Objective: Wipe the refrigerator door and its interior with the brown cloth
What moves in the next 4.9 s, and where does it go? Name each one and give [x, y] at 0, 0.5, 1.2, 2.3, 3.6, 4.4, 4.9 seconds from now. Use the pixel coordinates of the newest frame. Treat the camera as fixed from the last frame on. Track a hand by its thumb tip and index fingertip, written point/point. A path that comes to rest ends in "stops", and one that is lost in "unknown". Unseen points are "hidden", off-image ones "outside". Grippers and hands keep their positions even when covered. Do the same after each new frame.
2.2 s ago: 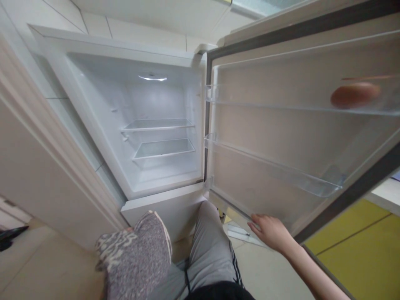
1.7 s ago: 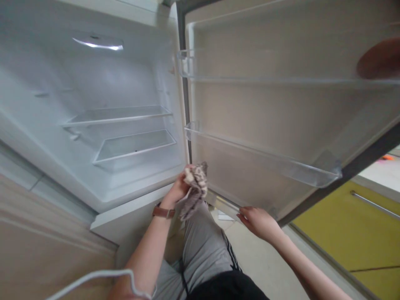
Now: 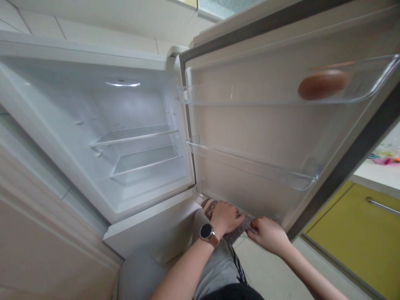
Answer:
brown patterned cloth: [228, 223] [207, 206] [221, 218] [206, 206] [208, 207] [219, 216] [206, 207]
left hand: [246, 213]/[236, 217] [215, 195]/[211, 200] [241, 212]/[235, 217] [214, 196]/[212, 203] [215, 197]/[213, 203] [231, 221]/[226, 210] [212, 196]/[209, 201]

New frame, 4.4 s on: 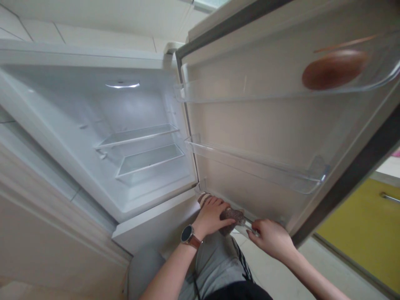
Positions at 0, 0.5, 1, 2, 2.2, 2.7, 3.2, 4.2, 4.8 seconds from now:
brown patterned cloth: [223, 215] [209, 205] [213, 207] [221, 213] [221, 213] [215, 210] [214, 209] [223, 204] [222, 191]
left hand: [235, 220]/[230, 209] [215, 195]/[213, 200] [218, 198]/[217, 202] [226, 203]/[225, 208] [226, 203]/[224, 208] [219, 198]/[217, 204] [218, 198]/[218, 203] [204, 195]/[208, 194] [221, 198]/[218, 199]

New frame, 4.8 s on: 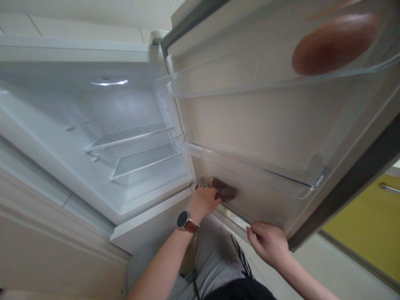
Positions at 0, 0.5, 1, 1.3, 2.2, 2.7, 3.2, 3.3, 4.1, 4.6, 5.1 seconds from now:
brown patterned cloth: [219, 190] [224, 207] [213, 197] [225, 208] [218, 203] [245, 214] [213, 195] [215, 196] [176, 167] [200, 177] [201, 185]
left hand: [218, 197]/[215, 198] [221, 207]/[222, 202] [210, 196]/[208, 197] [224, 209]/[221, 208] [219, 203]/[217, 205] [244, 218]/[241, 216] [209, 193]/[207, 195] [211, 196]/[210, 198] [171, 164]/[172, 165] [205, 186]/[205, 186] [210, 196]/[209, 196]
right hand: [248, 227]/[256, 239] [248, 228]/[254, 240] [245, 231]/[250, 243] [246, 230]/[251, 242] [247, 230]/[253, 243] [259, 230]/[259, 238] [249, 238]/[257, 253] [249, 239]/[257, 254] stops

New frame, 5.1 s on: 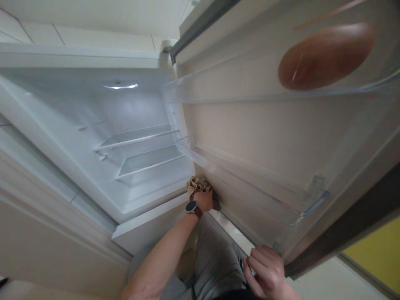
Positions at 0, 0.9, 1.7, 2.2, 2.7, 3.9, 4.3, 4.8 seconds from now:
brown patterned cloth: [201, 189] [218, 203] [230, 216] [238, 225] hidden [221, 203] stops
white refrigerator door with clear shelves: [252, 135] [254, 130] [256, 128] [256, 131] [257, 129] [259, 124] stops
left hand: [209, 201]/[209, 202] [221, 208]/[219, 209] unknown
right hand: [246, 257]/[252, 274] [248, 255]/[255, 272] [257, 261]/[261, 273] [253, 259]/[258, 275] [253, 256]/[260, 274] [263, 244]/[272, 263] [260, 246]/[268, 264] [259, 247]/[266, 264]

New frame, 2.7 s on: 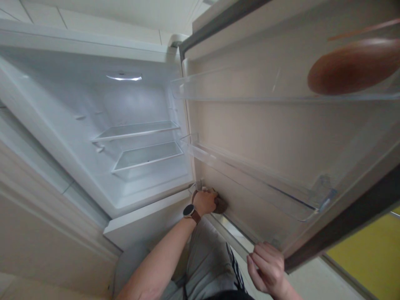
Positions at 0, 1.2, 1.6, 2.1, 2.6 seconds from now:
right hand: [250, 254]/[256, 272] [259, 244]/[267, 262] [256, 245]/[263, 263] stops

